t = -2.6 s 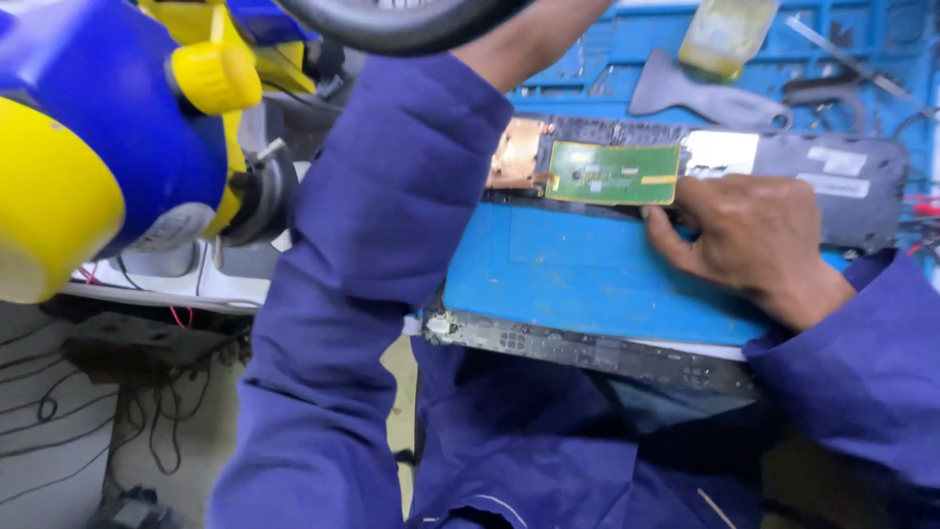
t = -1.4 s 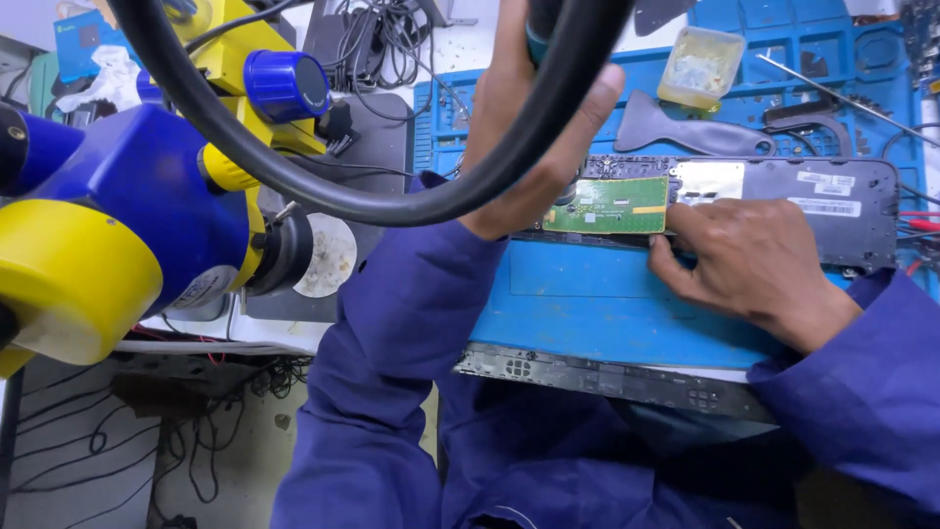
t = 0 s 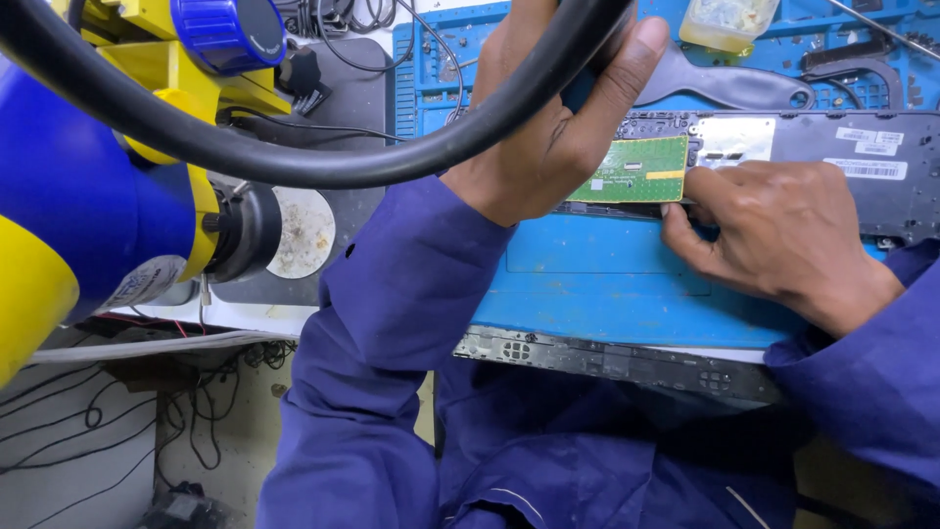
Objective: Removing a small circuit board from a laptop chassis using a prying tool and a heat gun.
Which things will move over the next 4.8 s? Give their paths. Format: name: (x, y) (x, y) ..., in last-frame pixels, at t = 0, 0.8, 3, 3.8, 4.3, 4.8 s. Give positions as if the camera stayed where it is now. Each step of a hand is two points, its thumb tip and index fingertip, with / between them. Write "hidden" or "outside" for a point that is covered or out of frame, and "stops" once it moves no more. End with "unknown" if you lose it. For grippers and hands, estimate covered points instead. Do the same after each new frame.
thin metal prying tool: hidden hidden (691, 210) hidden hidden (712, 192)
right hand: (674, 203)/(721, 222) (671, 203)/(722, 221) (672, 204)/(723, 220) (680, 203)/(725, 211) (681, 212)/(723, 219) (699, 191)/(747, 189)

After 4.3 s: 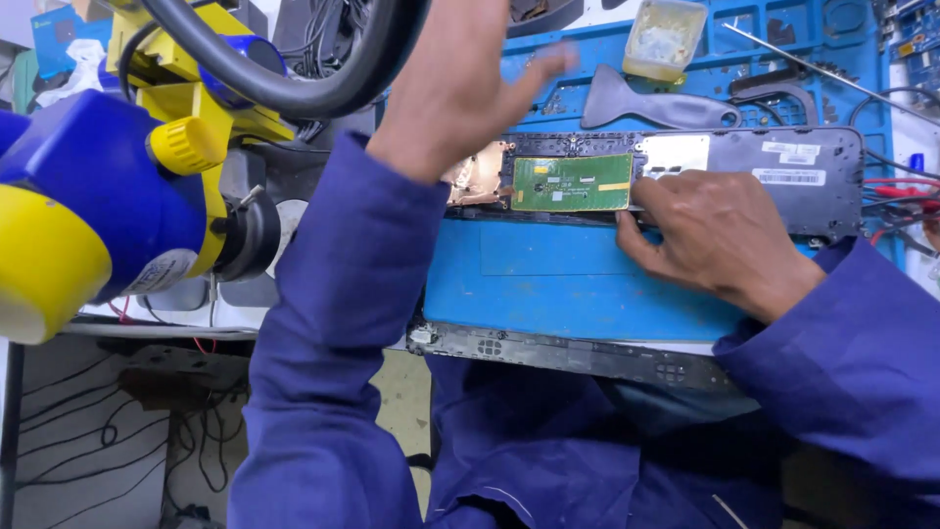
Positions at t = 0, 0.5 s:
left hand: (584, 124)/(562, 14) (541, 228)/(532, 110)
right hand: (627, 210)/(664, 217) (648, 194)/(687, 191)

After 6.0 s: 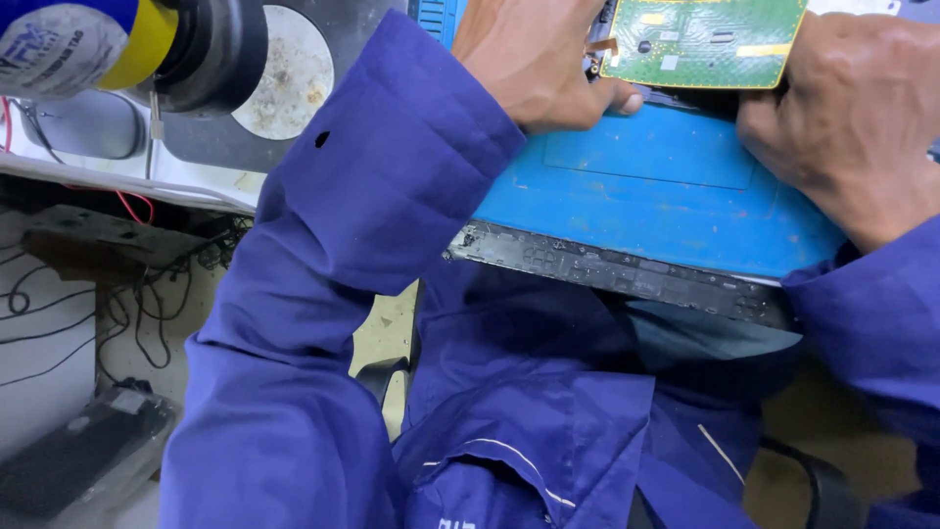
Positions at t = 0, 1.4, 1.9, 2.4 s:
left hand: (637, 97)/(608, 7) (636, 101)/(605, 34) stops
right hand: (778, 65)/(812, 90) (743, 76)/(803, 107) (732, 75)/(793, 104) (721, 72)/(770, 87)

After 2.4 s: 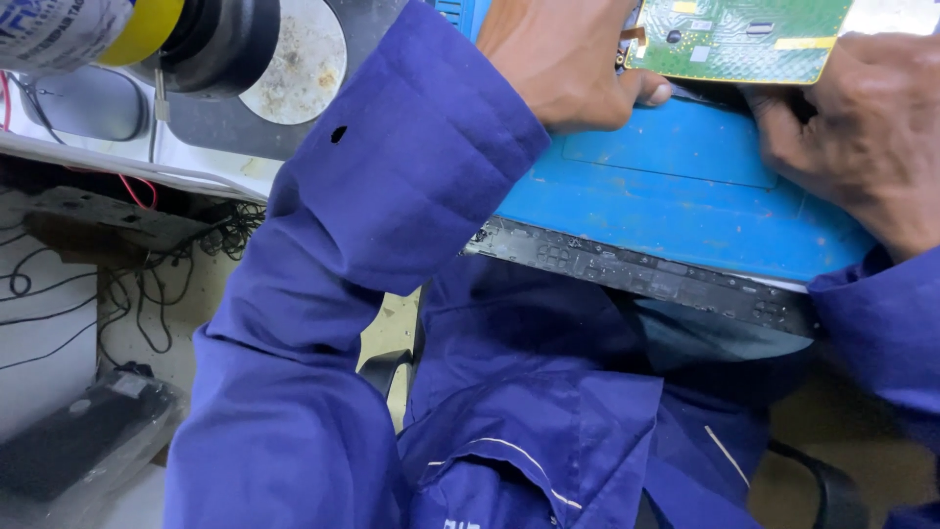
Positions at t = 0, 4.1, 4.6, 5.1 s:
left hand: (664, 92)/(630, 28) (648, 87)/(605, 18) unknown
right hand: (751, 67)/(801, 83) (780, 40)/(813, 72) (755, 52)/(807, 101) (734, 61)/(770, 71)

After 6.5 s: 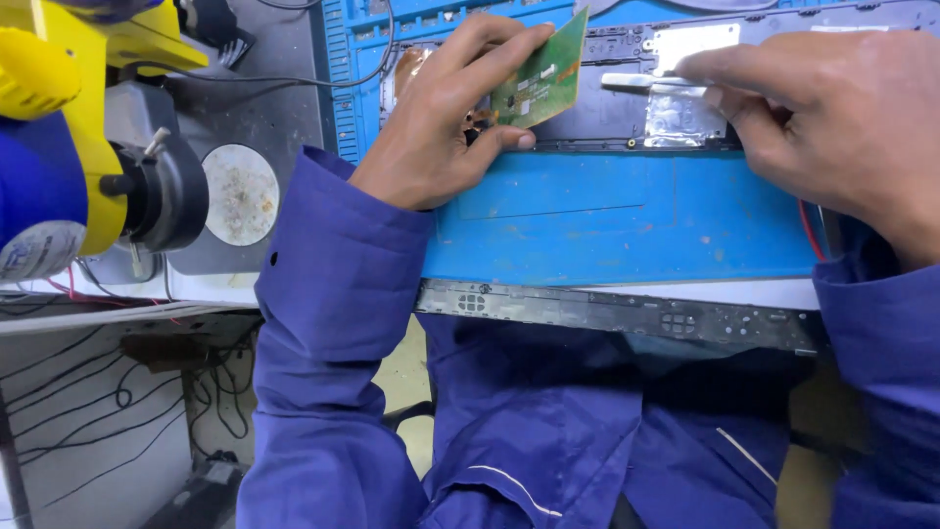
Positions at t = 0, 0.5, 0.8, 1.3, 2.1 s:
small green circuit board: (542, 79) (514, 65) (505, 71) (474, 80) (463, 85)
thin metal prying tool: (656, 85) (651, 91) (645, 94) (639, 97) (644, 87)
left hand: (532, 125)/(540, 26) (526, 122)/(541, 10) (534, 124)/(534, 26) (508, 128)/(501, 43) (498, 125)/(485, 49)
right hand: (725, 84)/(690, 64) (727, 94)/(688, 69) (716, 103)/(687, 76) (701, 118)/(675, 74) (707, 98)/(681, 70)

